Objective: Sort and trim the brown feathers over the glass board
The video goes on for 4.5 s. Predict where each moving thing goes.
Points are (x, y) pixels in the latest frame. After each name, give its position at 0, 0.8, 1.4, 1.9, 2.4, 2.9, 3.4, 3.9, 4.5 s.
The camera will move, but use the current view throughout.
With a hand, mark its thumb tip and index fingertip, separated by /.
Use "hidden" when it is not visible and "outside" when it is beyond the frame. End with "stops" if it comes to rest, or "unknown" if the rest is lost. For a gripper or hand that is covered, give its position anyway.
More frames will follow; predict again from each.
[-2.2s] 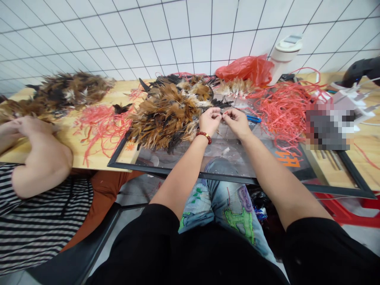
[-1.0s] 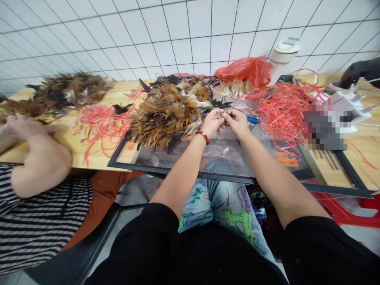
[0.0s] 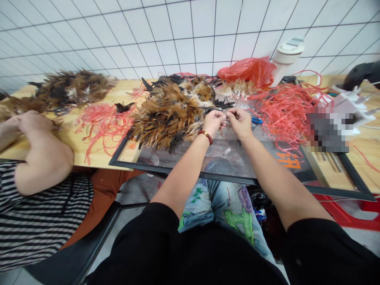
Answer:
small bunch of brown feathers: (226, 116) (227, 116) (225, 114) (227, 115) (225, 114) (229, 115) (226, 104) (232, 107) (230, 110)
left hand: (225, 117)/(223, 117) (226, 116)/(223, 116) (216, 103)/(221, 108) (223, 111)/(222, 111) (224, 109)/(222, 111) (221, 107)/(219, 109) (213, 102)/(212, 100) (228, 107)/(226, 109) (232, 110)/(227, 115)
right hand: (226, 111)/(227, 116) (227, 112)/(226, 113) (227, 111)/(226, 111) (232, 108)/(232, 112) (226, 111)/(229, 115) (243, 103)/(243, 106) (241, 103)/(240, 112) (240, 101)/(235, 105) (233, 106)/(233, 109)

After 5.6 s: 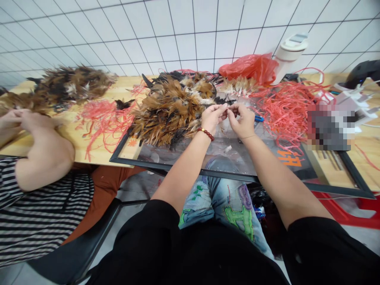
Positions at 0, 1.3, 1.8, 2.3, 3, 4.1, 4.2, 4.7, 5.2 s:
small bunch of brown feathers: (227, 111) (223, 102) (223, 108) (220, 123) (231, 106) (231, 114) (231, 114) (232, 114) (229, 112)
left hand: (228, 102)/(223, 108) (226, 101)/(221, 107) (217, 105)/(217, 106) (220, 98)/(218, 109) (219, 99)/(217, 108) (220, 100)/(220, 109) (221, 101)/(220, 110) (229, 106)/(225, 111) (229, 110)/(225, 113)
right hand: (226, 111)/(227, 110) (231, 109)/(232, 112) (226, 112)/(229, 111) (220, 122)/(217, 117) (244, 100)/(244, 93) unknown

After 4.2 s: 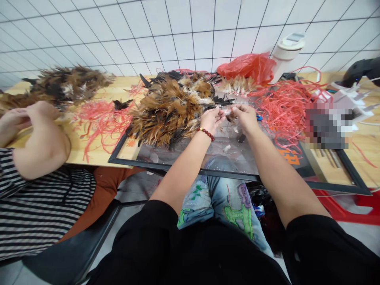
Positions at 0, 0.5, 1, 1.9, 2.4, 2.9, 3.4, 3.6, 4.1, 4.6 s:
left hand: (219, 100)/(219, 109) (227, 105)/(224, 111) (227, 109)/(223, 112) (229, 108)/(226, 113) (227, 110)/(226, 113) (230, 110)/(227, 112) (228, 113)/(224, 114) (227, 115)/(224, 115) (228, 112)/(220, 111) (227, 119)/(225, 111)
right hand: (232, 109)/(229, 110) (234, 107)/(237, 111) (227, 106)/(233, 112) (225, 109)/(229, 114) (226, 107)/(230, 112) (227, 107)/(232, 112) (228, 104)/(232, 111) (231, 103)/(233, 111) (231, 106)/(235, 112) (227, 112)/(225, 113)

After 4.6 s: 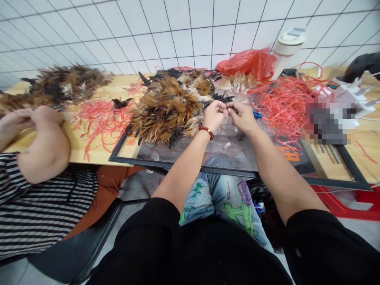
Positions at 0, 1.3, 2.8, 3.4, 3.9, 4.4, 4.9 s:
small bunch of brown feathers: (228, 108) (230, 109) (225, 93) (226, 93) (229, 103) (229, 108) (233, 98)
left hand: (227, 116)/(224, 109) (224, 116)/(227, 106) (223, 108)/(222, 106) (225, 106)/(221, 105) (225, 108)/(224, 107) (229, 108)/(227, 109) (226, 106)/(224, 106)
right hand: (227, 109)/(224, 111) (228, 106)/(230, 110) (226, 109)/(224, 109) (229, 109)/(227, 109) (232, 107)/(227, 100) (228, 106)/(227, 109) (230, 98)/(231, 108)

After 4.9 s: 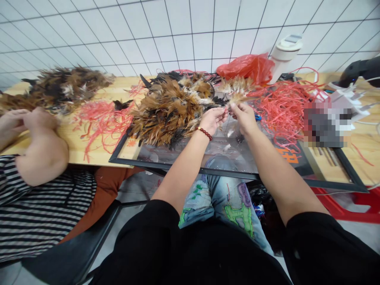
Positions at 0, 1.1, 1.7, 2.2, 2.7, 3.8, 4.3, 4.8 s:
small bunch of brown feathers: (233, 101) (228, 96) (230, 97) (231, 94) (229, 93) (240, 89) (236, 86) (232, 84)
left hand: (226, 109)/(225, 109) (229, 110)/(222, 110) (231, 110)/(224, 111) (235, 108)/(229, 111) (233, 108)/(227, 111) (220, 102)/(219, 102) (217, 109)/(217, 106) (218, 111)/(220, 107)
right hand: (230, 101)/(232, 111) (225, 109)/(229, 107) (229, 104)/(231, 105) (231, 102)/(231, 108) (230, 104)/(231, 101) (245, 96)/(249, 99) unknown

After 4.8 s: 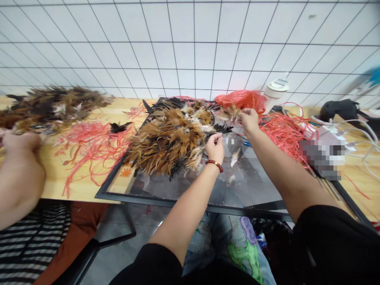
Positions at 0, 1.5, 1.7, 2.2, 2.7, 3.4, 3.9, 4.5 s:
small bunch of brown feathers: (233, 115) (241, 115) stops
pale cream feather: (235, 158) (230, 137) (223, 130) (226, 129) (231, 132) (232, 131) (230, 131) (221, 126)
left hand: (220, 138)/(222, 135) (226, 142)/(228, 143) (224, 135)/(222, 139) (228, 137)/(227, 140) (231, 139)/(233, 140) (235, 142)/(237, 144) (235, 138)/(232, 141) (224, 135)/(223, 139)
right hand: (236, 113)/(240, 111) (241, 142)/(237, 141) (230, 155)/(231, 153) (230, 162)/(232, 161) (240, 142)/(242, 144) (237, 140)/(237, 140) (236, 138)/(237, 140) (231, 148)/(229, 148)

